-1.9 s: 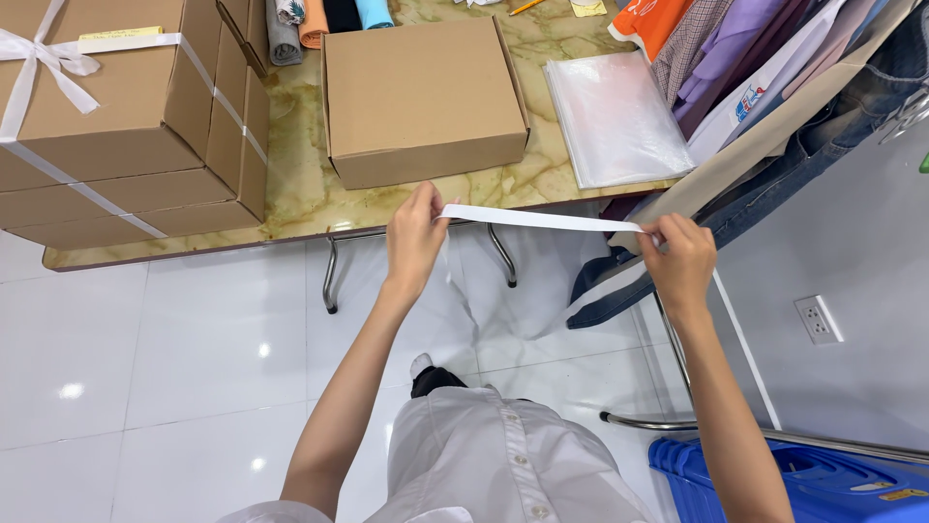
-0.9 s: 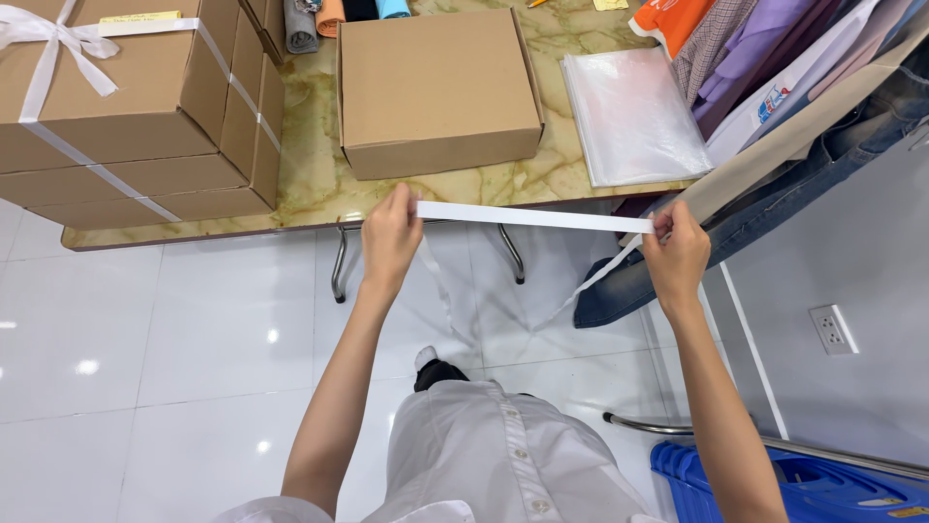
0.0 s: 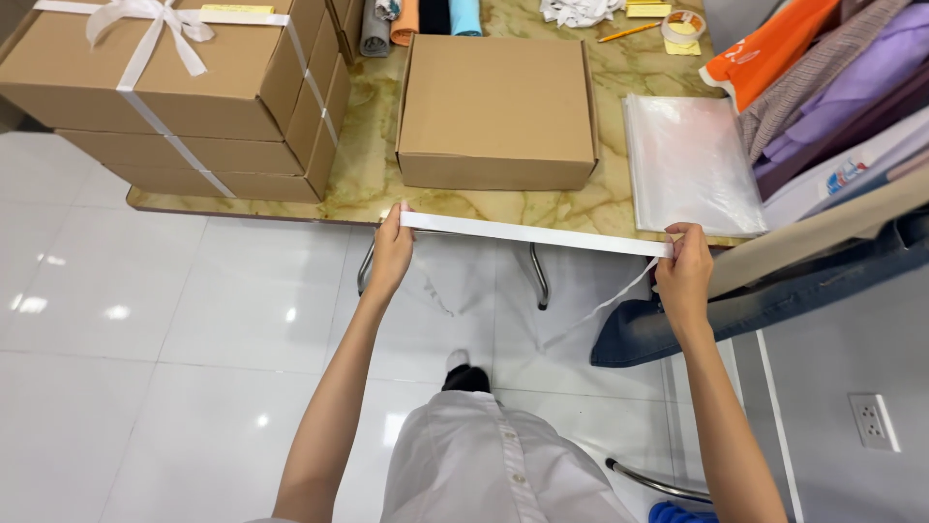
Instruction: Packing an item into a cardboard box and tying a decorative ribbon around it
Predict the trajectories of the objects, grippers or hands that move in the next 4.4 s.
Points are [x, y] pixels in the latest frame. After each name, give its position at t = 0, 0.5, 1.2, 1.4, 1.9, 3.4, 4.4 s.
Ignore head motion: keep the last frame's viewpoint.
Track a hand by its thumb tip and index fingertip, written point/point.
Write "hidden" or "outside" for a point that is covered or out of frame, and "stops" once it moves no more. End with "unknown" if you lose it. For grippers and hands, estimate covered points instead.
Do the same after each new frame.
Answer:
long white ribbon: [536, 234] [519, 163] [493, 90] [497, 87] [498, 102] [490, 75] [489, 84]
left hand: [405, 207]/[418, 223] [401, 144]/[402, 161] [393, 88]/[395, 90] [399, 85]/[395, 89] [393, 101]/[398, 101] [396, 69]/[394, 72] [395, 81]/[396, 84]
right hand: [674, 242]/[670, 236] [646, 167]/[636, 160] [595, 93]/[586, 76] [601, 90]/[597, 70] [607, 117]/[597, 91] [589, 86]/[587, 79] [578, 82]/[589, 83]

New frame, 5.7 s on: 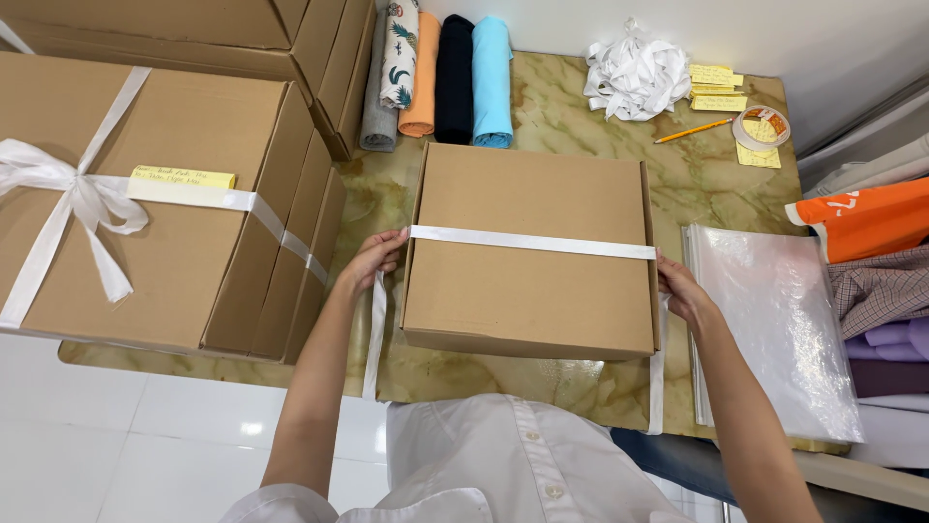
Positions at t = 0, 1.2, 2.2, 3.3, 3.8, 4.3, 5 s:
brown cardboard box: [531, 248] [532, 248] [529, 253] [535, 154] [531, 140] stops
long white ribbon: [531, 243] [532, 240] [522, 194] [618, 257] [612, 248] [573, 239] [537, 215]
left hand: [410, 229]/[409, 237] [415, 238]/[415, 242] [368, 234]/[375, 236] [376, 190]/[382, 195] [399, 195]/[404, 194] [439, 193]/[441, 193] [478, 193]/[484, 190]
right hand: [653, 245]/[647, 262] [636, 267]/[636, 268] [661, 262]/[644, 261] [656, 204]/[647, 205] [650, 200]/[641, 199] [590, 203]/[585, 198] [554, 197]/[548, 192]

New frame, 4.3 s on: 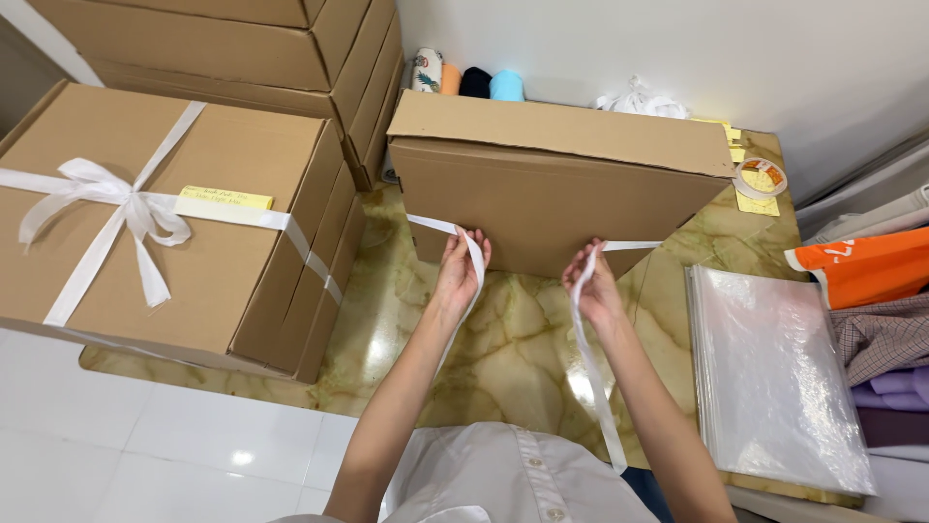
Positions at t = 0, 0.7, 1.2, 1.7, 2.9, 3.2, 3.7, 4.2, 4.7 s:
long white ribbon: [584, 276] [551, 252] [546, 248] [535, 245] [534, 242] [533, 238] [530, 239] [539, 237] [546, 231]
left hand: [460, 228]/[462, 228] [497, 230]/[502, 227] [519, 229]/[523, 226] [526, 230]/[534, 234] [540, 240]/[545, 241] [536, 229]/[543, 234] [536, 223]/[547, 228] [540, 224]/[547, 229] [552, 215]/[556, 225]
right hand: [600, 244]/[595, 239] [566, 237]/[561, 232] [561, 234]/[556, 234] [547, 229]/[544, 234] [548, 231]/[545, 236] [572, 230]/[569, 236] [569, 227]/[568, 236] [565, 232]/[565, 239] [535, 243]/[551, 240]

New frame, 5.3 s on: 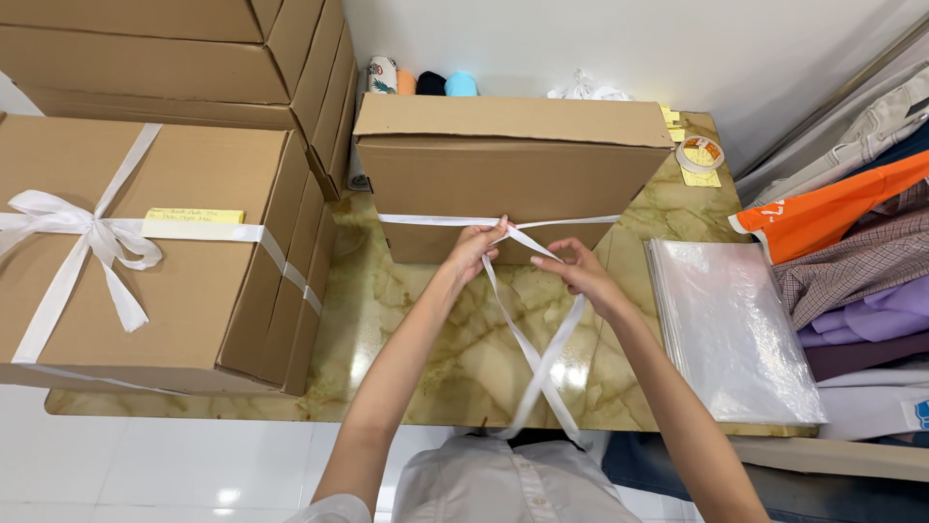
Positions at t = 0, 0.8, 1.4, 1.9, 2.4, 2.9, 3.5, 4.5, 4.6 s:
long white ribbon: [509, 230] [516, 247] [514, 236] [515, 238] [518, 237] [519, 232] [520, 233] [514, 235] [513, 234]
left hand: [515, 214]/[515, 225] [509, 223]/[513, 232] [514, 219]/[518, 229] [517, 222]/[516, 232] [524, 221]/[522, 235] [522, 216]/[519, 230] [521, 225]/[518, 233] [417, 241]/[410, 243] [390, 235]/[379, 236]
right hand: [533, 260]/[547, 249] [628, 395]/[629, 390] [651, 446]/[663, 414] [665, 419]/[653, 398] [635, 309]/[634, 291] [511, 252]/[525, 235] [522, 229]/[523, 239] stops

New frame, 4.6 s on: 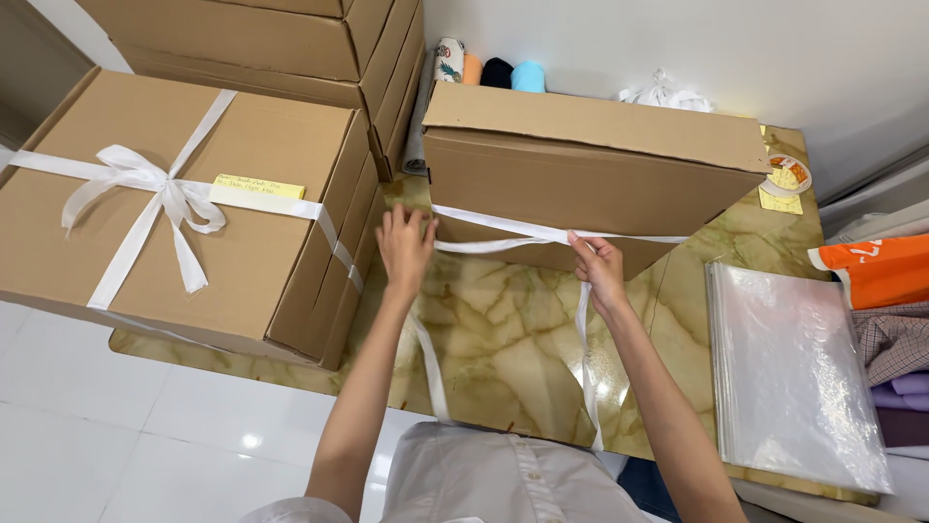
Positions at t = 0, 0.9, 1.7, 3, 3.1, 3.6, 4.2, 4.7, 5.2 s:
long white ribbon: [559, 237] [555, 234] [555, 227] [564, 226] [563, 226] [561, 226] [569, 214] [576, 213] [569, 211]
left hand: [435, 222]/[424, 222] [526, 235]/[533, 252] [552, 207]/[555, 231] [540, 213]/[546, 197] [538, 214]/[530, 203] [537, 220]/[541, 223] [567, 193]/[572, 194] [593, 176]/[576, 174] [592, 177]/[573, 173]
right hand: [567, 233]/[569, 239] [570, 231]/[569, 238] [572, 228]/[572, 239] [575, 219]/[574, 229] [575, 219]/[574, 229] [575, 220]/[574, 230] [575, 214]/[573, 224] [577, 216]/[579, 223] [563, 217]/[559, 230]

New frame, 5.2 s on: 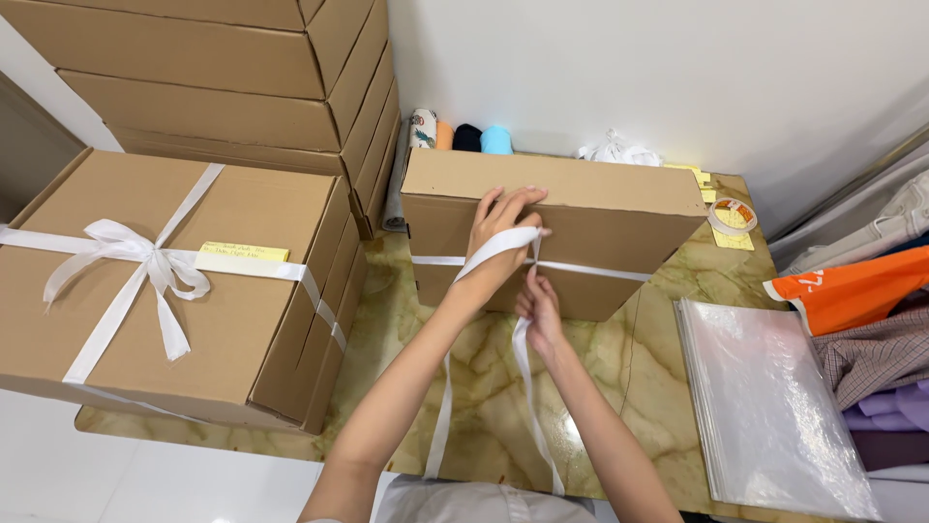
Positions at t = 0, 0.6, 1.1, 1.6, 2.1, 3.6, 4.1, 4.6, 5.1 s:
left hand: [550, 232]/[533, 230] [549, 234]/[539, 228] [570, 180]/[557, 191] [572, 159]/[569, 179] [576, 163]/[545, 191] [572, 182]/[575, 175] [562, 178]/[567, 155] [569, 208]/[585, 170] [565, 193]/[573, 164]
right hand: [531, 268]/[529, 281] [531, 285]/[526, 289] [526, 299]/[523, 293] [536, 303]/[546, 305] [538, 306]/[538, 306] [528, 312]/[524, 304] stops

